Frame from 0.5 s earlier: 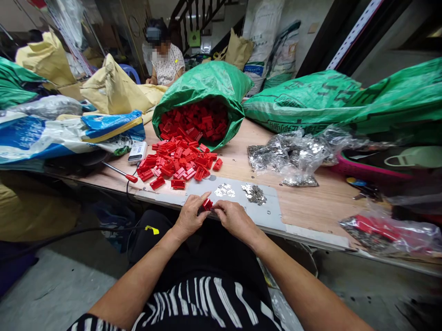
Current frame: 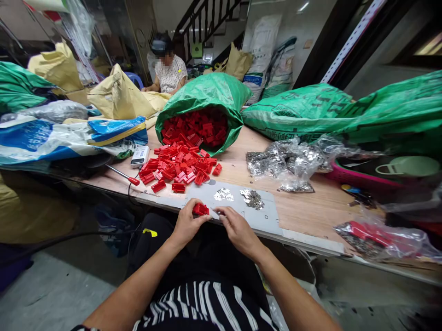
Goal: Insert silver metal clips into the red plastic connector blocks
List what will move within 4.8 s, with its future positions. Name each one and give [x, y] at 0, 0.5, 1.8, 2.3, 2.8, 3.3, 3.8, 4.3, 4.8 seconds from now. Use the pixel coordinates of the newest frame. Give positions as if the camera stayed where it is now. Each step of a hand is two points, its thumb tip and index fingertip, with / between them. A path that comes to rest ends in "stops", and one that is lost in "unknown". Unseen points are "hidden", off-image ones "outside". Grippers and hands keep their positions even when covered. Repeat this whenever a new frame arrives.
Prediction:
red plastic connector block: [201, 210] [207, 218] [206, 223] [204, 220] [209, 217] [212, 222] [210, 218] [208, 210] [210, 209]
small yellow-collared screwdriver: [215, 211] [221, 221] hidden hidden [227, 208] [230, 212] [231, 209] [224, 215] [221, 216]
left hand: [210, 214]/[205, 206] [203, 208]/[209, 214] [213, 228]/[207, 218] [211, 225]/[205, 215] [215, 220]/[209, 213] [215, 222]/[216, 217] [217, 222]/[212, 213] [212, 214]/[215, 199] [213, 216]/[217, 202]
right hand: [221, 216]/[214, 212] [212, 225]/[210, 210] [231, 195]/[229, 195] [235, 194]/[233, 195] [215, 208]/[217, 212] [215, 211]/[221, 217] [223, 208]/[223, 211] [223, 215]/[219, 214] [222, 216]/[218, 217]

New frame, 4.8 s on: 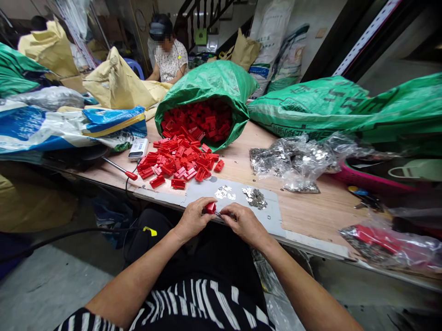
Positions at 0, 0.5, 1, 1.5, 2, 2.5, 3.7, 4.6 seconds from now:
red plastic connector block: [211, 208] [211, 208] [207, 209] [207, 208] [208, 208] [208, 206] [204, 208] [214, 220]
left hand: [214, 215]/[219, 200] [215, 215]/[219, 203] [215, 215]/[215, 205] [212, 214]/[214, 201] [212, 214]/[214, 201] [212, 214]/[215, 200] [214, 213]/[210, 203] [210, 211]/[217, 214]

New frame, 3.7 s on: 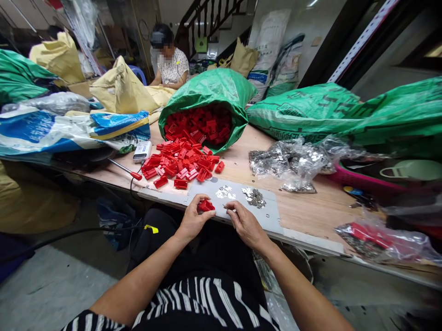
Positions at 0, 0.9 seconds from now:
red plastic connector block: [206, 206] [216, 217]
small yellow-collared screwdriver: [230, 209] [227, 218]
left hand: [216, 211]/[212, 201] [211, 209]/[218, 211]

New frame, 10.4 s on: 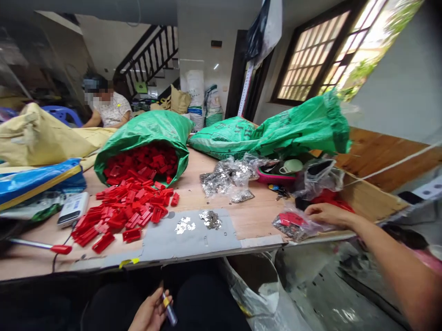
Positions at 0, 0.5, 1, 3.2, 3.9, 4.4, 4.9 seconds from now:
small yellow-collared screwdriver: [167, 306] [162, 309] [148, 322] hidden hidden [202, 253] [250, 274]
clear plastic bag with red and metal parts: [299, 223] [295, 222] [290, 220] stops
white woven sack: [261, 294] [261, 294] [261, 294] [259, 312] [233, 297] stops
left hand: [165, 288]/[163, 286] [156, 284]/[155, 290] [140, 294]/[140, 302] [207, 281]/[214, 284] [211, 261]/[219, 261] [179, 234]/[172, 216] [161, 222]/[161, 216]

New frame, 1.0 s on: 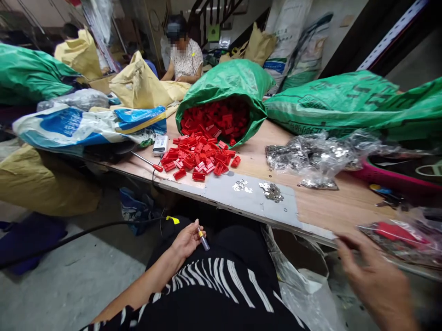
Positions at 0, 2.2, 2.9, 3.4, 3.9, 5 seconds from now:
small yellow-collared screwdriver: [202, 238] hidden hidden [259, 217] [301, 258] [285, 198]
white woven sack: [303, 280] [313, 288] [296, 256] stops
left hand: [199, 220]/[198, 225] [252, 240]/[257, 245] [269, 227]/[275, 231] [246, 193]/[241, 176] [223, 178]/[223, 174] [239, 211]/[240, 202]

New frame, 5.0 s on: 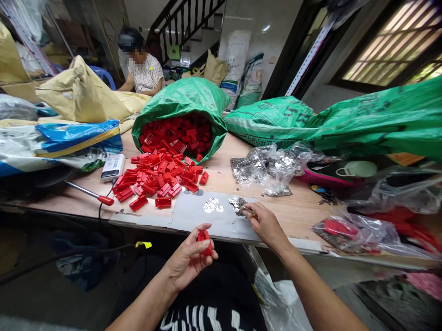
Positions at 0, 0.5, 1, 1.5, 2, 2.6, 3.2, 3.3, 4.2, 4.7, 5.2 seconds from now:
red plastic connector block: [205, 243] [205, 236] [204, 234] [201, 230] [203, 231] [204, 234] [204, 236] [204, 237] [204, 245] [194, 229] [192, 229]
small yellow-collared screwdriver: [251, 212] [248, 205] [245, 199] [249, 201] [227, 233] [225, 233] [227, 229] [226, 228] [225, 234] hidden hidden
left hand: [209, 241]/[210, 225] [213, 246]/[207, 222] [210, 239]/[205, 219] [208, 235]/[200, 222] [206, 236]/[204, 223] [206, 239]/[206, 226] [207, 241]/[207, 227] [206, 242]/[208, 229] [211, 254]/[208, 239] [199, 235]/[192, 222] [197, 232]/[190, 221]
right hand: [246, 211]/[241, 210] [235, 199]/[231, 198] [237, 197]/[235, 194] [239, 199]/[238, 199] [219, 229]/[213, 228] [215, 230]/[208, 230] [213, 227]/[216, 228] [211, 231]/[216, 230] [214, 242]/[213, 236] [223, 202]/[219, 200] [221, 201]/[218, 200]

